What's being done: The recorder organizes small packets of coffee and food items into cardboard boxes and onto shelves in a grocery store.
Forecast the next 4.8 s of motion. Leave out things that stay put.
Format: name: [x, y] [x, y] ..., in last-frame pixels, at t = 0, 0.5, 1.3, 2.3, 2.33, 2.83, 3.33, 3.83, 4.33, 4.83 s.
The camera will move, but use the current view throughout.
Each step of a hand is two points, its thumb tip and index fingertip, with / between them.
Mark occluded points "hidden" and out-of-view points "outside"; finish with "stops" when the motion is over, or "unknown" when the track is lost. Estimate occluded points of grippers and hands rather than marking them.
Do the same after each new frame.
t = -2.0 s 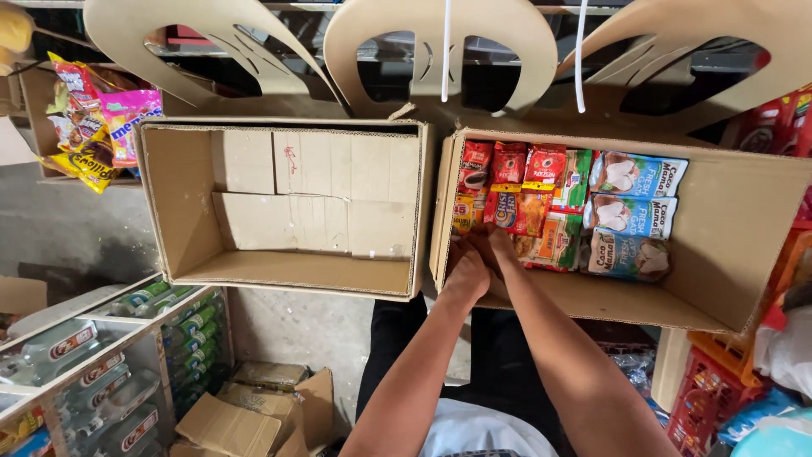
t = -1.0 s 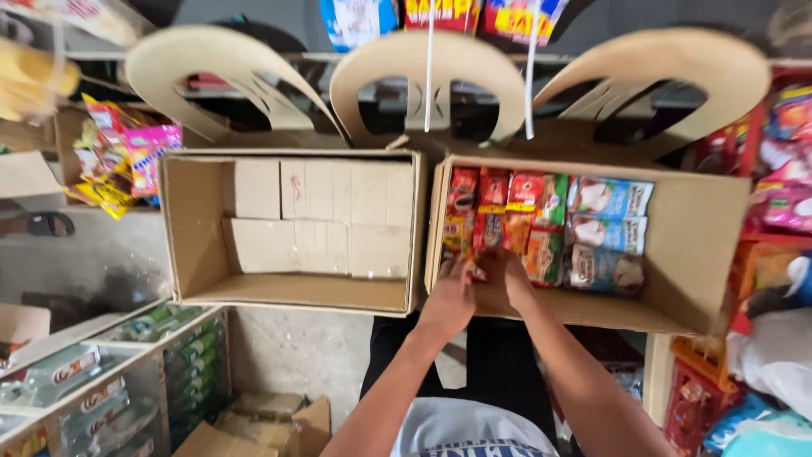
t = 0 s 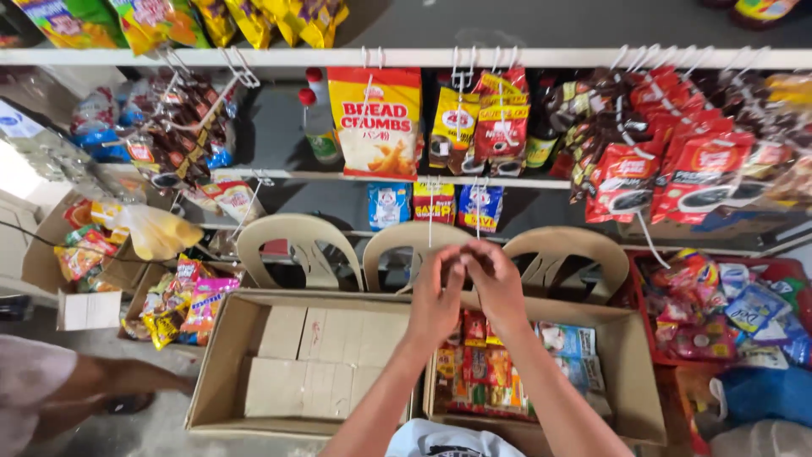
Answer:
yellow Blend 45 coffee packet: [452, 131] [444, 131] [439, 176] [471, 254] [472, 260] [473, 332] [500, 345] [488, 393] [476, 381] [470, 402]
left hand: [458, 265]/[456, 250] [434, 170]/[417, 147] [430, 215]/[430, 206] [455, 281]/[448, 263] [457, 285]/[450, 266] [486, 330]/[476, 305] [501, 361]/[497, 346] [485, 417]/[476, 399] [478, 395]/[475, 388] [481, 431]/[457, 405]
right hand: [468, 259]/[468, 246] [455, 176]/[462, 158] [457, 223]/[449, 214] [511, 278]/[525, 238] [513, 281]/[531, 240] [500, 340]/[500, 318] [518, 355]/[514, 346] [498, 410]/[502, 407] [488, 412]/[491, 401] [471, 409]/[471, 404]

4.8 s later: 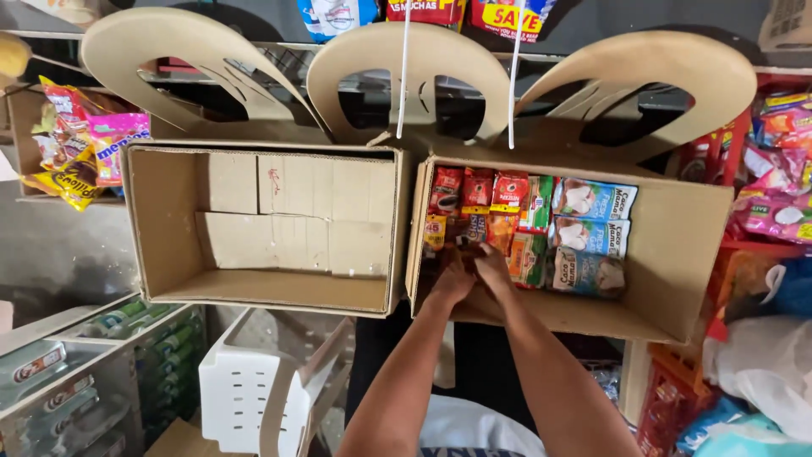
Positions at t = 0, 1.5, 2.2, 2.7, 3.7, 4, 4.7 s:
yellow and brown coffee sachet: [435, 234] [435, 234] [432, 236] [426, 233] [428, 242] stops
left hand: [476, 272]/[451, 243] [454, 269]/[453, 270] [450, 253]/[449, 258] [445, 253]/[437, 249] [449, 279]/[443, 270] [445, 278]/[434, 261] [448, 288]/[438, 275]
right hand: [466, 252]/[467, 244] [455, 251]/[453, 236] [462, 246]/[463, 247] [469, 263]/[464, 252] [447, 242]/[448, 230] [464, 240]/[472, 232] [473, 249]/[474, 230]

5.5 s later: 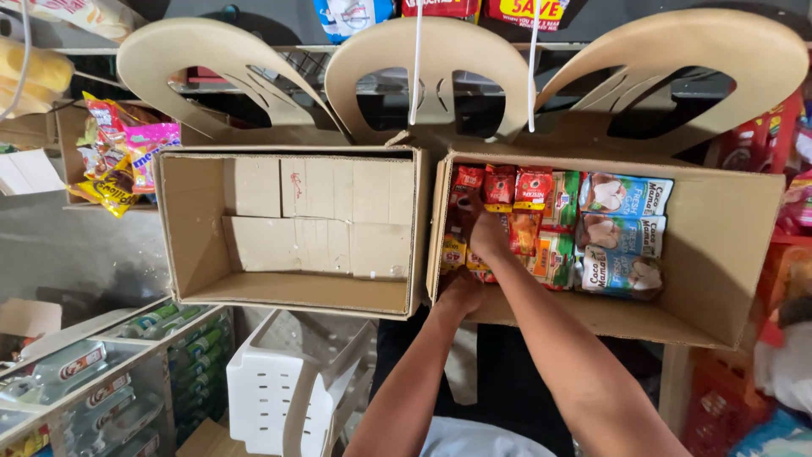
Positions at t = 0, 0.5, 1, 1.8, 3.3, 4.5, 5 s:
yellow Blend 45 coffee packet: hidden hidden hidden hidden hidden [544, 405] [517, 279]
left hand: [482, 279]/[466, 273] [481, 284]/[472, 271] [493, 296]/[490, 283] [524, 290]/[526, 237] unknown
right hand: [467, 215]/[471, 194] [454, 216]/[457, 184] [496, 264]/[494, 253] [598, 257]/[593, 219] unknown

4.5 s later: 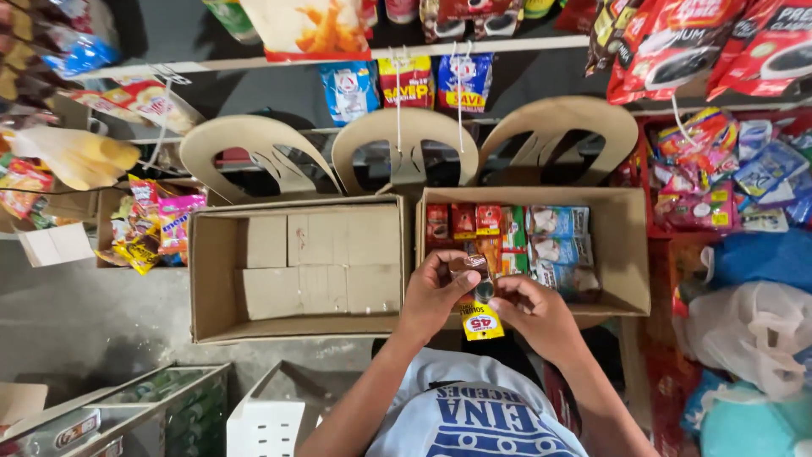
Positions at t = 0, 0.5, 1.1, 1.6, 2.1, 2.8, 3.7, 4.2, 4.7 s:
yellow Blend 45 coffee packet: [478, 302] [472, 278] [453, 263] [454, 266] [451, 260] [444, 269] stops
red Great Taste Premium coffee packet: [436, 222] [436, 222] [436, 222] [436, 222] [436, 222] [441, 221] [511, 250] [676, 177] [783, 54]
left hand: [472, 273]/[466, 258] [464, 289]/[460, 276] [458, 274]/[443, 260] [457, 284]/[433, 268] [452, 275]/[434, 256] [452, 240]/[433, 223] [490, 266]/[478, 234] [643, 208]/[621, 180] [753, 95]/[775, 18]
right hand: [495, 303]/[495, 286] [490, 287]/[486, 278] [464, 268]/[466, 263] [463, 267]/[465, 257] [464, 264]/[471, 255] [469, 261]/[473, 259] [524, 261]/[526, 242] [683, 224]/[731, 197] [783, 119]/outside

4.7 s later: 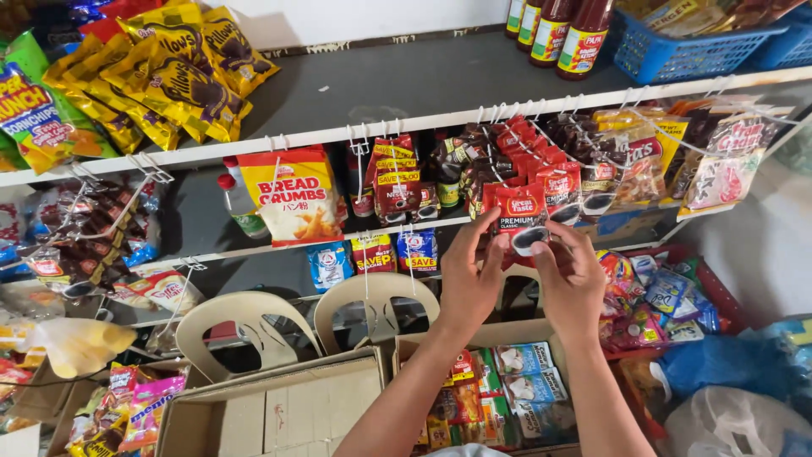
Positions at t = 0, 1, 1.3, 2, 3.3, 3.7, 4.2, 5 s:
red Great Taste Premium coffee packet: [519, 221] [502, 224] stops
red Nescafe Classic packet: [397, 193] [397, 193] [397, 187] [400, 225] [429, 394] [412, 378] [409, 371] [406, 376]
left hand: [503, 238]/[497, 210] [415, 243]/[411, 230] [384, 208]/[369, 194] [383, 245]/[391, 236] [427, 412]/[418, 404] [429, 414]/[413, 392] [432, 409]/[428, 395] [443, 429]/[429, 408]
right hand: [539, 247]/[548, 225] [498, 276]/[499, 266] [420, 221]/[432, 192] [429, 250]/[434, 239] [447, 418]/[455, 414] [430, 396]/[434, 391] [425, 390]/[422, 380] [425, 402]/[425, 394]

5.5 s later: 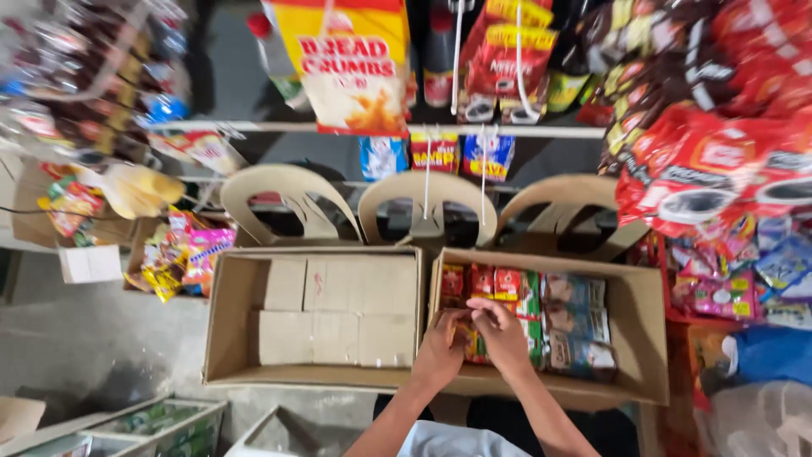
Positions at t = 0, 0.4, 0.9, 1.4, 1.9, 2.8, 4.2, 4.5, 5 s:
red Nescafe Classic packet: [511, 63] [511, 63] [513, 62] [530, 112] [525, 150] [486, 329] [455, 278] stops
left hand: [457, 333]/[463, 311] [457, 214]/[462, 191] [493, 121]/[484, 69] [498, 131]/[482, 87] [498, 174]/[483, 127] [461, 323]/[470, 305] [466, 308]/[454, 295] [470, 305]/[460, 293] [469, 305]/[459, 288]
right hand: [476, 312]/[471, 302] [500, 206]/[498, 192] [519, 93]/[552, 43] [556, 119]/[558, 93] [550, 164]/[551, 131] [522, 336]/[523, 329] [468, 281]/[470, 276] [468, 282]/[467, 274] [469, 285]/[463, 271]

